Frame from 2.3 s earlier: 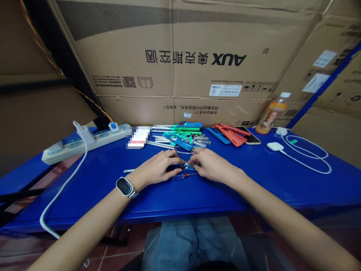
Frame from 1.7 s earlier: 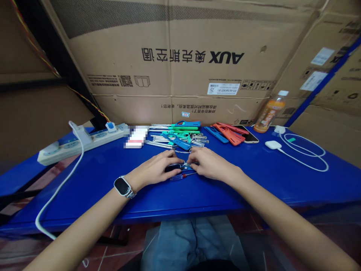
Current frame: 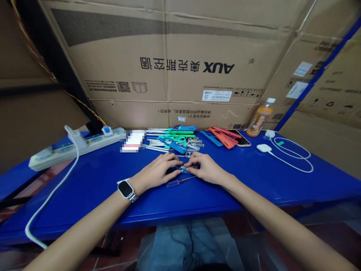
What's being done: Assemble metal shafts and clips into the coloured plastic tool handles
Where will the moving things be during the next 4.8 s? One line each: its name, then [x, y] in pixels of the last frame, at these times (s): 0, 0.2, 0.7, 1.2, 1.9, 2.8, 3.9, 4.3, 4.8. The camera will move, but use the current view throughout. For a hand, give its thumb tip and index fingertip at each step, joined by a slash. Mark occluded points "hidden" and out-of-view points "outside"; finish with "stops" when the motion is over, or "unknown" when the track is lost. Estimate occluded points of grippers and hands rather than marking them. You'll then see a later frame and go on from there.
blue handle shell with inner mechanism: [184, 170] [186, 170] [186, 170] [180, 169] [176, 170] stops
long metal shaft: hidden hidden [132, 179] [135, 175] [138, 170] [138, 170] [139, 169] [138, 169] [137, 172]
left hand: [181, 171]/[185, 165] [183, 171]/[185, 167] [181, 172]/[185, 171] [170, 167]/[173, 167] [168, 165]/[171, 168] [171, 166]/[170, 169] [165, 169]/[175, 167] [166, 171]/[168, 171] [165, 171]/[168, 172]
right hand: [187, 169]/[184, 169] [189, 169]/[185, 165] [192, 174]/[188, 172] [191, 168]/[188, 168] [180, 165]/[177, 168] [181, 165]/[177, 168] [180, 165]/[176, 167] [179, 170]/[180, 172] [180, 170]/[181, 171]

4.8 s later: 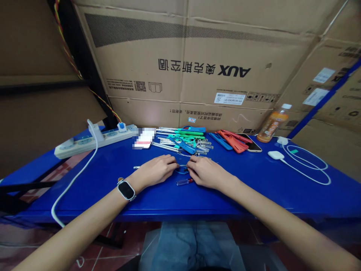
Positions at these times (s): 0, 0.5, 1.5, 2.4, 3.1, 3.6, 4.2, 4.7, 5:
long metal shaft: [148, 167] [150, 168] [151, 168] [152, 168] [150, 170] [151, 169] [158, 167] stops

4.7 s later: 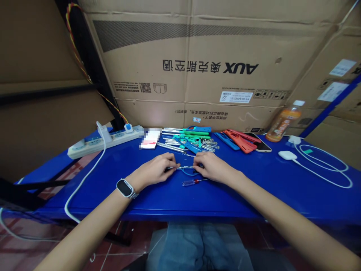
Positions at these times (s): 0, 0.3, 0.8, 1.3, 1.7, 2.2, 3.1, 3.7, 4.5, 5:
blue handle shell with inner mechanism: [191, 170] [191, 171] [202, 169] [202, 169] [202, 169] [202, 169] [202, 169] [202, 169] [202, 169] [198, 169]
long metal shaft: [162, 168] [163, 168] [169, 164] [169, 164] [169, 164] [175, 164] [175, 164] [175, 164] [175, 164] hidden
blue handle cover half: [192, 148] [192, 148] [193, 147] [196, 146] [199, 148] [204, 149] stops
green plastic trigger clip: hidden hidden hidden hidden hidden hidden [193, 139] [195, 144] [192, 152] [188, 166]
left hand: [176, 168]/[179, 171] [180, 169]/[180, 170] [181, 166]/[181, 168] [180, 166]/[180, 167] [179, 167]/[181, 167] [182, 145]/[182, 148] [185, 143]/[189, 141] [194, 149]/[194, 143] [191, 153]/[191, 151] [186, 164]/[188, 165]
right hand: [194, 166]/[195, 170] [194, 166]/[195, 169] [195, 148]/[196, 147] [192, 147]/[195, 147] [198, 149]/[199, 149] [201, 143]/[201, 144] [195, 137]/[192, 139] [193, 146]/[194, 140] [189, 158]/[190, 152] [203, 174]/[202, 175]

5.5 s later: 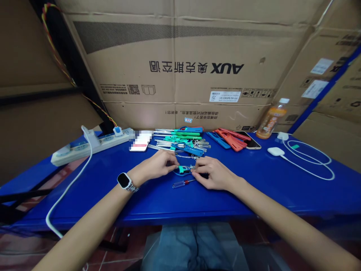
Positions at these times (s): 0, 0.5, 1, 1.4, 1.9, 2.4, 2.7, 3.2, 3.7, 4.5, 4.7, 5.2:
blue handle shell with inner mechanism: [188, 170] [188, 170] [188, 170] [184, 171] [182, 169] [180, 168] [182, 168] [184, 169] [189, 166] [189, 166] [189, 166] [184, 169]
blue handle cover half: [193, 151] [193, 151] [193, 151] [193, 151] [193, 151] [193, 151] [193, 151] [193, 151] [190, 149] [191, 153] [186, 156] [181, 165]
left hand: [178, 166]/[178, 170] [179, 168]/[178, 171] [180, 167]/[179, 170] [178, 172]/[178, 172] [177, 172]/[177, 175] [177, 173]/[178, 175] [177, 173]/[179, 175] [177, 173]/[178, 175] [173, 170]/[176, 172] [169, 148]/[166, 155] [169, 149]/[167, 155] [172, 157]/[169, 163]
right hand: [194, 173]/[196, 179] [194, 173]/[194, 179] [193, 173]/[193, 176] [182, 170]/[182, 168] [185, 168]/[184, 169] [185, 167]/[184, 168] [185, 166]/[186, 167] [183, 170]/[182, 169] [186, 151]/[188, 147] [188, 154]/[186, 156] [187, 161]/[187, 155] [186, 171]/[184, 163]

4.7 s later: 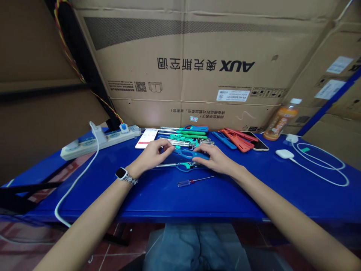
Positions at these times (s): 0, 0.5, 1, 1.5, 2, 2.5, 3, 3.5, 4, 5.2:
blue handle shell with inner mechanism: [193, 166] [189, 168] [188, 167] [188, 167] [188, 164] [188, 161] [192, 150] hidden hidden hidden
long metal shaft: [164, 166] [166, 166] hidden hidden hidden hidden [169, 116] [173, 116] [188, 135] [194, 147]
blue handle cover half: [193, 155] [188, 164] [187, 164] [187, 164] [188, 162] [187, 159] [190, 149] hidden hidden hidden
green plastic trigger clip: [187, 166] [187, 166] [186, 165] [185, 165] [186, 167] [186, 157] [187, 146] hidden hidden hidden
left hand: [175, 147]/[172, 153] [177, 155]/[174, 161] [173, 168]/[174, 166] [175, 167]/[172, 166] [174, 164]/[174, 160] [175, 157]/[176, 157] [178, 130]/[182, 135] [173, 132]/[171, 139] [178, 145]/[178, 146] [183, 153]/[182, 154]
right hand: [193, 160]/[192, 154] [191, 170]/[189, 162] [190, 170]/[187, 161] [189, 171]/[187, 162] [190, 168]/[194, 163] [193, 166]/[192, 164] [190, 149]/[192, 163] [179, 145]/[179, 147] [186, 140]/[188, 141] [206, 138]/[208, 142]

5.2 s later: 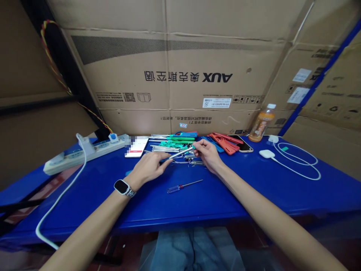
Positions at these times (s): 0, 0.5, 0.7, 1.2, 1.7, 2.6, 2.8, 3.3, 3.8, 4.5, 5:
blue handle shell with inner mechanism: hidden hidden [132, 175] [141, 176] [139, 175] [164, 167] [169, 165] [176, 152] [176, 164] [166, 163] [173, 177]
long metal shaft: [182, 153] [182, 153] [183, 153] [197, 148] [196, 151] [180, 122] [148, 121] [142, 128] [130, 166] [102, 180] [116, 180]
blue handle cover half: hidden hidden hidden hidden hidden hidden [171, 165] [176, 151] [176, 161] [166, 161] [173, 175]
green plastic trigger clip: hidden hidden hidden hidden hidden hidden [164, 156] [172, 154] hidden hidden hidden
small green collar ring: [194, 148] [193, 147] [194, 147] [181, 158] [174, 161] hidden hidden hidden hidden hidden hidden
small screwdriver with clear and red handle: [180, 187] [180, 187] [180, 187] [180, 187] [180, 187] [180, 187] [180, 187] [180, 187] [180, 187] [180, 187] [183, 152]
left hand: [172, 159]/[172, 161] [173, 160]/[172, 164] [174, 160]/[174, 162] [178, 159]/[180, 160] [176, 164]/[178, 144] [174, 143]/[178, 142] [160, 132]/[165, 139] [161, 136]/[168, 141] [176, 169]/[179, 159] [165, 171]/[168, 162] [171, 183]/[171, 173]
right hand: [193, 144]/[196, 147] [193, 144]/[198, 148] [193, 142]/[199, 149] [180, 150]/[185, 153] [173, 158]/[181, 158] [179, 153]/[180, 155] [170, 162]/[171, 165] [176, 157]/[174, 155] [180, 166]/[178, 163] [177, 194]/[178, 186] [178, 143]/[182, 143]

